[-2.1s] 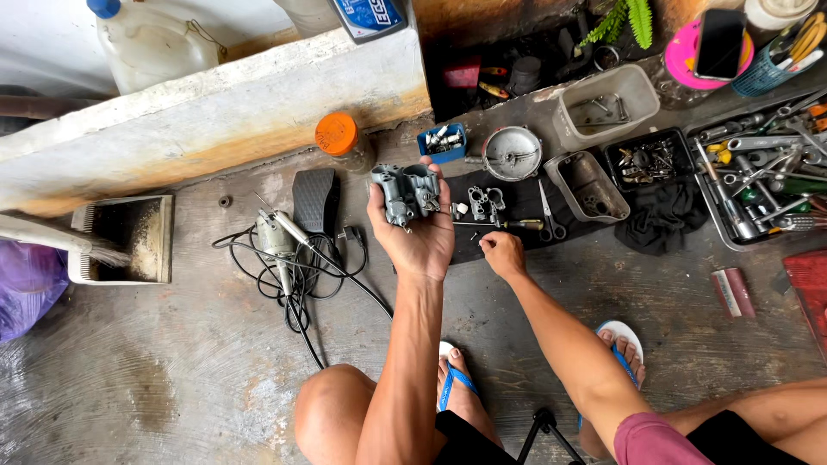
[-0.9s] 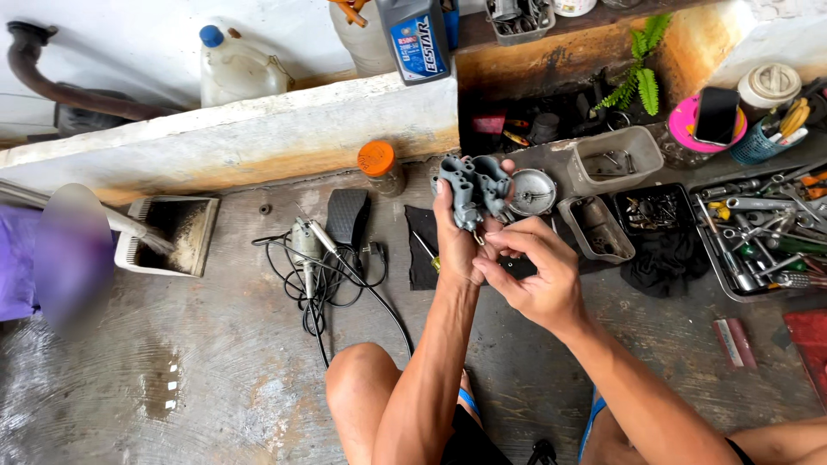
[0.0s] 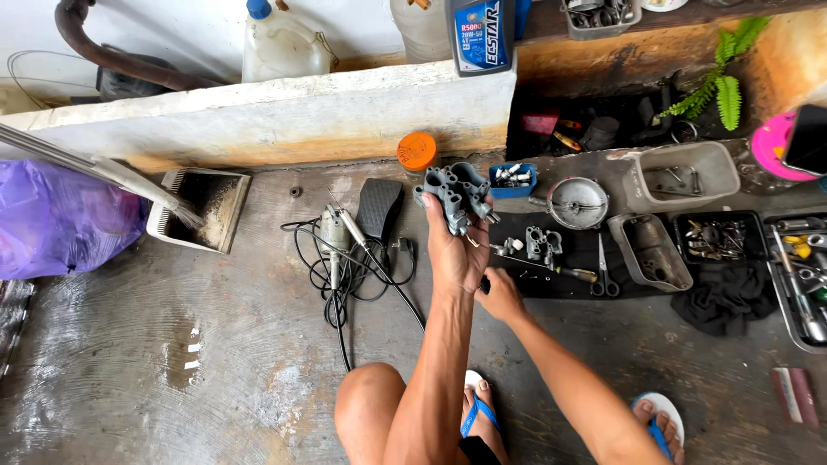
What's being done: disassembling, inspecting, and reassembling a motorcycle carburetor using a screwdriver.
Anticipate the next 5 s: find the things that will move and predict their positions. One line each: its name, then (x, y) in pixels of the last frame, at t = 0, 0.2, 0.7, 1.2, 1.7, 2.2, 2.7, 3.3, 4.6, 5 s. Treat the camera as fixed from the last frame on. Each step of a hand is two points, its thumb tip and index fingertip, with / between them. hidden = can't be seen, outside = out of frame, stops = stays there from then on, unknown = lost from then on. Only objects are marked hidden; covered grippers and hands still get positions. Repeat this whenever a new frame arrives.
grey metal carburetor body: (456, 194) (460, 192) (467, 181) (483, 177) (483, 175) (490, 172) (497, 169) (501, 165) stops
screwdriver with yellow and black handle: (483, 282) (483, 283) (574, 268) (544, 308) (547, 306) (565, 294) (598, 277) (606, 285) (627, 279) (629, 274)
left hand: (422, 185)/(459, 175) (427, 186)/(461, 176) (428, 172)/(465, 151) (445, 179)/(472, 146) (444, 179)/(488, 140) (462, 175)/(499, 140) (488, 169)/(501, 141) (482, 177)/(484, 147) (519, 200)/(467, 163) (516, 198)/(468, 162)
right hand: (477, 290)/(483, 275) (478, 293)/(484, 276) (577, 310)/(565, 271) (558, 334)/(542, 316) (566, 327)/(539, 320) (583, 315)/(559, 316) (610, 311)/(609, 276) (619, 315)/(620, 280) (631, 317)/(657, 283) (632, 311)/(661, 273)

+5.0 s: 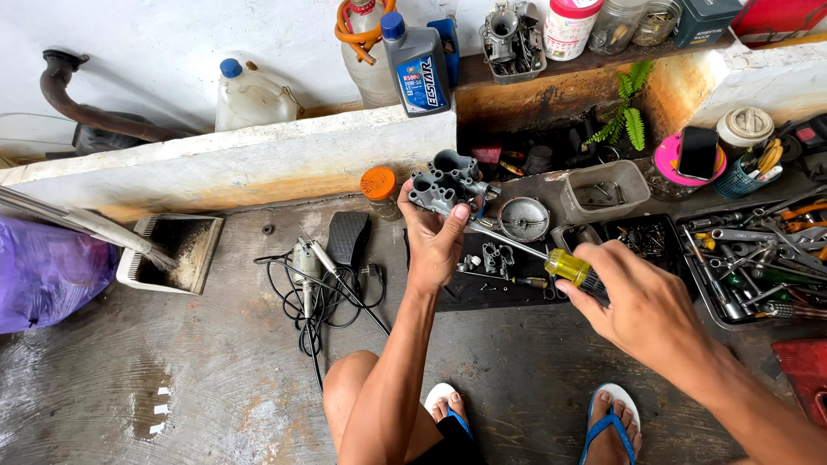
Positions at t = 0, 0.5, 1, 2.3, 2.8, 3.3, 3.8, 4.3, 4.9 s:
right hand: (563, 292)/(579, 257) (572, 295)/(578, 261) (565, 301)/(577, 244) (566, 296)/(585, 245) (576, 294)/(578, 262) (573, 284)/(581, 248) (568, 281)/(583, 253) (573, 277)/(578, 236) (561, 281)/(581, 237)

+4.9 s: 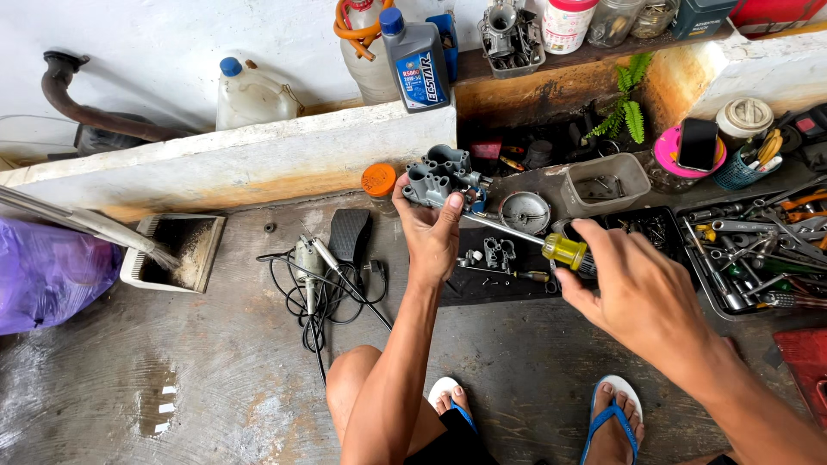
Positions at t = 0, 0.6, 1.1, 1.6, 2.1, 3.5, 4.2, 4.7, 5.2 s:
grey metal carburetor body: (441, 177) (442, 178) (444, 178) (445, 180) (449, 181) (449, 186) (399, 188) (392, 190) (421, 189)
screwdriver with yellow and black handle: (552, 245) (551, 250) (555, 240) (551, 247) (562, 246) (469, 232) (507, 237) (437, 269) (444, 285)
left hand: (456, 199)/(413, 177) (456, 199)/(412, 176) (457, 199)/(414, 178) (458, 198)/(416, 179) (464, 200)/(420, 180) (466, 194)/(422, 186) (415, 186)/(375, 187) (405, 191)/(372, 193) (443, 191)/(402, 189)
right hand: (561, 272)/(580, 228) (565, 277)/(581, 244) (581, 265)/(591, 227) (583, 281)/(590, 246) (595, 272)/(586, 225) (478, 222)/(478, 219) (507, 266)/(515, 248) (432, 289)/(444, 276) (476, 247)/(477, 236)

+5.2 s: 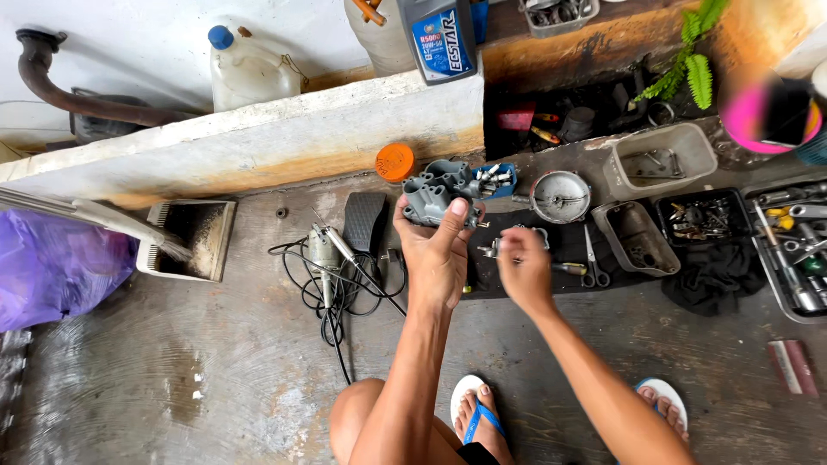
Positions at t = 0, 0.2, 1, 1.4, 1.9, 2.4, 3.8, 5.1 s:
grey metal carburetor body: (439, 195) (470, 202) (474, 204) (474, 208) (478, 207) (478, 213) (487, 213) (473, 213)
metal adjuster screw with spring: (490, 249) hidden hidden hidden hidden hidden (544, 261) (523, 247)
left hand: (466, 200)/(417, 193) (493, 211)/(442, 198) (490, 219)/(443, 199) (487, 223)/(440, 200) (486, 223)/(446, 201) (464, 235)/(438, 205) (476, 225)/(453, 198) (472, 214)/(436, 204)
right hand: (503, 244)/(503, 232) (533, 253)/(539, 235) (508, 256)/(505, 259) (518, 260)/(519, 263) (527, 266)/(526, 277) (526, 278)/(526, 261) (553, 297)/(566, 286) (536, 281)/(521, 254)

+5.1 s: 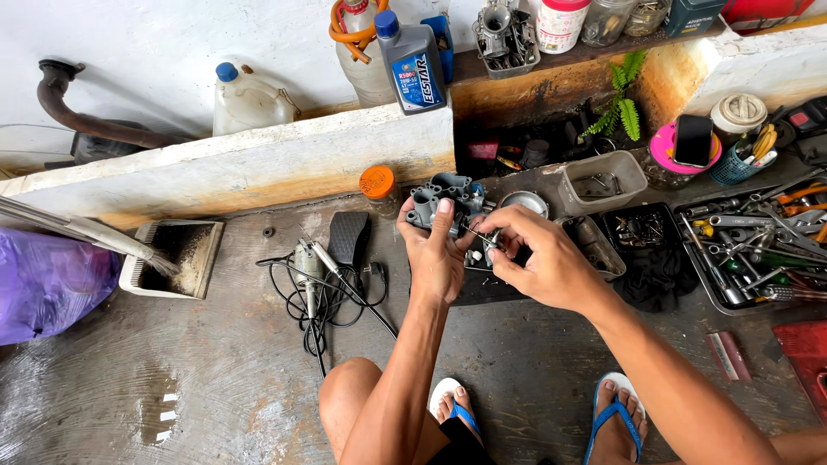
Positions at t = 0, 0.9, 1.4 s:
grey metal carburetor body: (445, 204) (418, 210) (418, 206)
metal adjuster screw with spring: (488, 240) (471, 254) (465, 258)
left hand: (443, 201)/(414, 200) (412, 205)/(399, 220) (412, 202)/(396, 211)
right hand: (495, 253)/(482, 228) (468, 247)/(462, 240) (495, 250)/(489, 246)

